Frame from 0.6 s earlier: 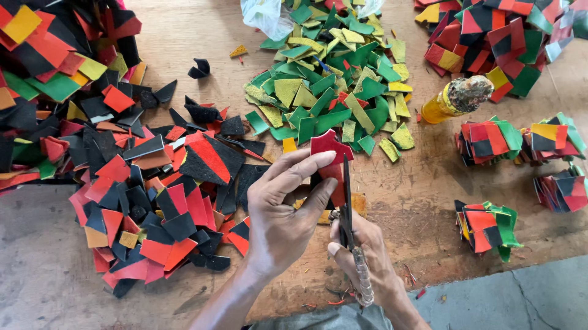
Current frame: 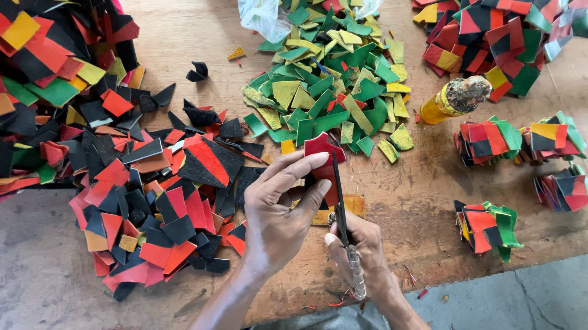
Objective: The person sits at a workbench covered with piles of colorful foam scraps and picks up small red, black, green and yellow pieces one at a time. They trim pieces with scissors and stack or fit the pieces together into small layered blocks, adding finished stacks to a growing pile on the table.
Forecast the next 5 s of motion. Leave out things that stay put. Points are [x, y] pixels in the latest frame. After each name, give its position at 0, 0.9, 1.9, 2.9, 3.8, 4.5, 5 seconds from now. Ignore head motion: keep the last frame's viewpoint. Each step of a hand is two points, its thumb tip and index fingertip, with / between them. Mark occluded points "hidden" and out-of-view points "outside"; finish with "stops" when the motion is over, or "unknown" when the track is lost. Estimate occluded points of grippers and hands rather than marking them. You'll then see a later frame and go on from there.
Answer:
scissors with wrapped handles: [343, 223] [347, 221] [353, 227] [375, 196] [369, 196] stops
red, crimson and black patchwork piece: [323, 163] [329, 171] [337, 186] [323, 218] hidden hidden hidden
small crimson foam offcut: hidden hidden hidden [331, 151] [331, 151] [332, 157] [310, 163]
left hand: [327, 184]/[324, 154] [331, 193]/[330, 163] [340, 209]/[340, 179] [304, 236]/[305, 189] [297, 206]/[299, 178] [302, 174]/[300, 135] [290, 166]/[289, 134]
right hand: [328, 236]/[336, 242] [330, 229]/[337, 234] [340, 231]/[338, 227] [383, 222]/[398, 194] [371, 174]/[378, 155] [323, 174]/[331, 137] [321, 173]/[312, 161]

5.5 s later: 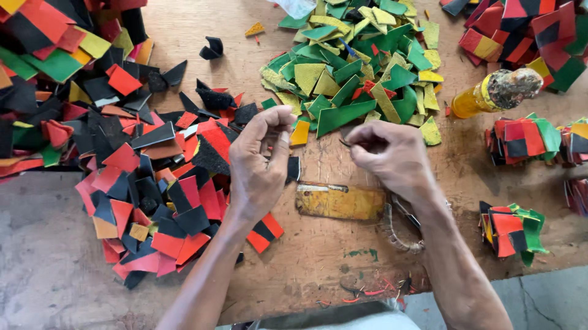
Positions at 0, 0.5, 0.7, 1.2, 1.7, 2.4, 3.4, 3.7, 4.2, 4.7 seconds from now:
black foam piece with red stripe: [214, 147] [214, 147] [214, 147] [214, 147] [214, 147] [225, 149] [340, 206] stops
left hand: [286, 133]/[287, 115] [266, 178]/[261, 152] [273, 183]/[263, 148] [278, 189]/[269, 159] [277, 235]/[269, 198] [244, 183]/[244, 152] [323, 209]/[309, 163] [324, 243]/[331, 161] [322, 243]/[325, 160] [311, 216]/[309, 170]
right hand: [354, 150]/[348, 142] [478, 308]/[468, 304] [404, 265]/[406, 257] [391, 267]/[394, 255] [316, 180]/[319, 170] [292, 145]/[297, 140] [438, 321]/[432, 310] [373, 247]/[385, 196] [353, 241]/[365, 174] [376, 227]/[374, 188]

